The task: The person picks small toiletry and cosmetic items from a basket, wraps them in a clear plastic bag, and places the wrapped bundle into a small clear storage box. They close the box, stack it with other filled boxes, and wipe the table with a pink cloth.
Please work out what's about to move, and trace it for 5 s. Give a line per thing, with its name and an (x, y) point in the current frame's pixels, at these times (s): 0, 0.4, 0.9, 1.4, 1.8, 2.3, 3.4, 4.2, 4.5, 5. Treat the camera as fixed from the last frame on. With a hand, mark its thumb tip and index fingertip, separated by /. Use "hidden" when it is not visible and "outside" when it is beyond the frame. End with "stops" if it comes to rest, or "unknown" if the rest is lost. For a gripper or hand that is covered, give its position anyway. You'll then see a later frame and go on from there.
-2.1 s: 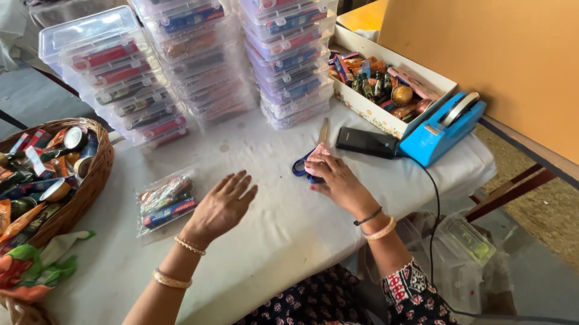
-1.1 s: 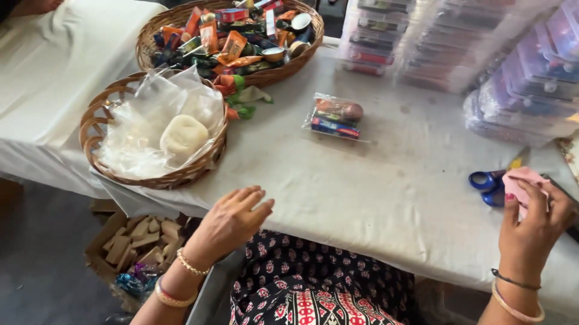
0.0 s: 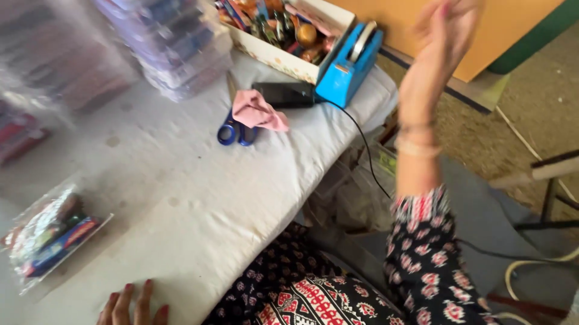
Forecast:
pink cloth: (257, 111) (257, 111) (257, 111) (257, 111) (257, 111) (257, 111) (257, 111) (257, 111) (257, 111) (232, 96)
clear hinged storage box: hidden hidden hidden hidden hidden hidden (333, 185) (173, 242) (126, 207) (142, 174)
left hand: (162, 299)/(147, 283) (167, 299)/(150, 283) (158, 302)/(150, 290) (162, 308)/(138, 292) (158, 308)/(138, 286) (157, 305)/(140, 282) (228, 303)/(223, 280) (184, 313)/(128, 279) (131, 248)/(123, 219) (163, 214)/(110, 171)
right hand: (444, 13)/(439, 18) (333, 229)/(341, 234) (375, 168)/(390, 151) (363, 167)/(386, 155) (357, 165)/(370, 148) (360, 161)/(363, 145) (366, 186)/(356, 172) (393, 133)/(357, 130) (325, 103)/(312, 101) (230, 98)/(225, 97)

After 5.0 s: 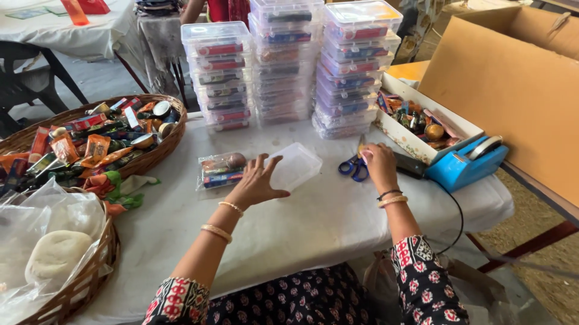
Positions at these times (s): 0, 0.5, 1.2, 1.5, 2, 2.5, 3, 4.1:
pink cloth: (365, 154) (275, 139) (302, 134) (278, 114) (287, 138) (300, 138) (314, 138) (324, 142)
clear hinged storage box: (291, 168) (283, 156) (282, 150) (280, 150) (278, 150) (281, 153) (282, 151) (285, 149)
left hand: (289, 197)/(280, 156) (295, 177)/(274, 134) (255, 138)/(244, 129) (254, 136)/(251, 131) (254, 145)/(254, 123) (248, 151)/(255, 130) (245, 152)/(236, 133) (255, 175)/(255, 152)
right hand: (364, 153)/(362, 151) (282, 149)/(276, 139) (309, 131)/(310, 129) (276, 132)/(274, 124) (287, 150)/(284, 144) (300, 144)/(302, 148) (323, 125)/(326, 125) (316, 156)/(320, 151)

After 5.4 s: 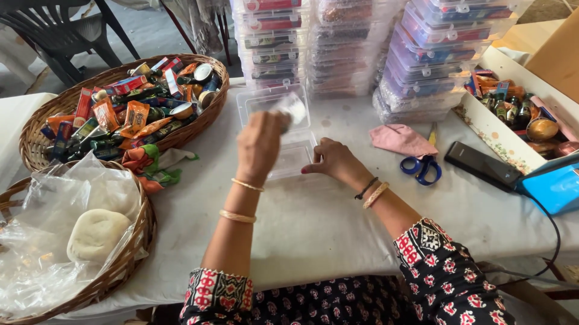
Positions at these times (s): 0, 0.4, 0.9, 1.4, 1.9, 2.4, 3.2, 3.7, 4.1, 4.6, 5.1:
clear plastic bag of toiletries: (286, 113) (280, 155) (291, 153) (288, 153) (287, 153) (287, 153) (279, 152) stops
left hand: (277, 121)/(279, 118) (313, 153)/(307, 140) (294, 164)/(285, 148) (278, 168)/(273, 152) (268, 167)/(267, 156) (282, 156)/(276, 145) (277, 172)/(269, 145) (276, 176)/(270, 147) (278, 176)/(270, 145) (276, 170)/(270, 149) (281, 162)/(275, 143)
right hand: (303, 174)/(321, 165) (314, 162)/(322, 152) (309, 155)/(305, 138) (309, 159)/(313, 152) (308, 161)/(308, 152) (303, 156)/(304, 143) (305, 148)/(301, 133) (298, 163)/(290, 136) (305, 150)/(300, 129) (306, 154)/(298, 135) (313, 144)/(318, 139)

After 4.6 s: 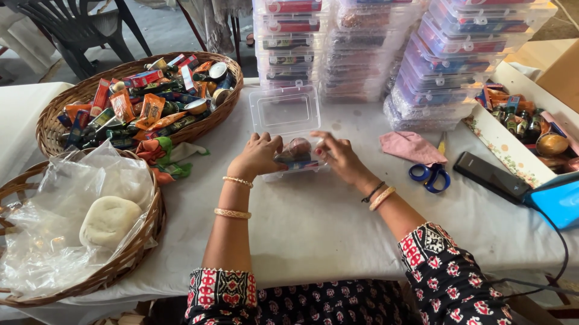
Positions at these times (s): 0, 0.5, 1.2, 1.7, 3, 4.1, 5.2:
clear plastic bag of toiletries: (295, 153) (295, 154) (299, 152) (306, 153) (307, 155) (293, 155) (291, 157)
left hand: (285, 171)/(280, 150) (291, 164)/(286, 144) (290, 172)/(299, 138) (308, 160)/(306, 140) (315, 168)/(311, 139) (271, 176)/(271, 159) (268, 128)/(245, 113)
right hand: (317, 156)/(309, 137) (323, 147)/(328, 142) (309, 153)/(309, 137) (317, 151)/(317, 140) (319, 155)/(321, 141) (321, 162)/(320, 145) (320, 161)/(320, 140)

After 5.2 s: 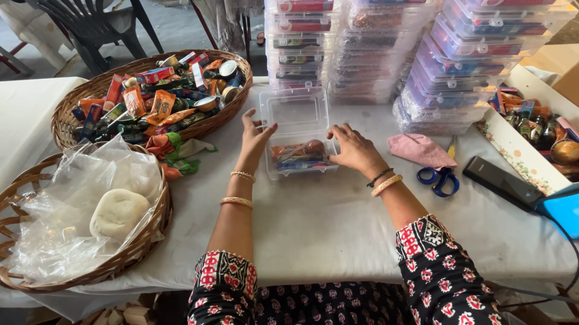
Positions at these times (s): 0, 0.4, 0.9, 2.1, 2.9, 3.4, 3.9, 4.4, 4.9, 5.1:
clear plastic bag of toiletries: (299, 155) (299, 155) (299, 155) (302, 151) (305, 151) (312, 153) (314, 153) (313, 154) (305, 156) (301, 155)
left hand: (278, 125)/(257, 109) (270, 114)/(271, 108) (285, 125)/(280, 120) (286, 161)/(283, 148) (294, 160)/(291, 143) (317, 163)/(316, 141) (316, 164)/(316, 140) (316, 164)/(315, 140) (300, 139)/(295, 123) (278, 125)/(261, 111)
right hand: (330, 160)/(330, 139) (332, 154)/(332, 143) (335, 134)/(334, 129) (329, 147)/(324, 142) (330, 140)/(329, 134) (326, 152)/(321, 135) (327, 161)/(326, 138) (331, 160)/(325, 138) (325, 161)/(327, 140) (326, 156)/(328, 142)

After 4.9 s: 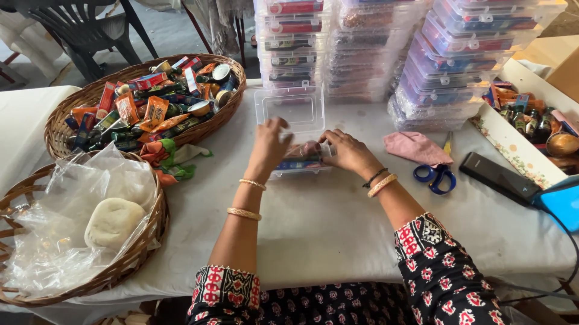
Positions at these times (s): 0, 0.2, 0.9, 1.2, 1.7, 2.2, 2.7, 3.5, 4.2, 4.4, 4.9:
clear plastic bag of toiletries: (300, 156) (297, 156) (296, 155) (296, 155) (307, 145) (302, 148) (305, 147) (310, 143) (310, 135) (313, 131) (333, 112)
clear hinged storage box: (295, 142) (294, 142) (295, 150) (298, 155) (308, 144) (302, 147) (305, 146) (310, 142) (311, 134) (314, 130) (334, 110)
left hand: (295, 140)/(290, 123) (273, 126)/(255, 113) (256, 114)/(271, 121) (292, 161)/(284, 152) (304, 171)/(300, 134) (281, 143)/(268, 124) (284, 142)/(274, 122) (291, 143)/(275, 119) (284, 139)/(277, 117) (285, 136)/(279, 117) (307, 114)/(294, 90)
right hand: (321, 160)/(323, 140) (322, 156)/(324, 141) (331, 144)/(330, 141) (333, 132)/(332, 139) (332, 138)/(334, 129) (327, 159)/(329, 136) (329, 170)/(330, 137) (331, 158)/(334, 133) (337, 147)/(336, 128) (340, 141)/(340, 122) (360, 124)/(366, 105)

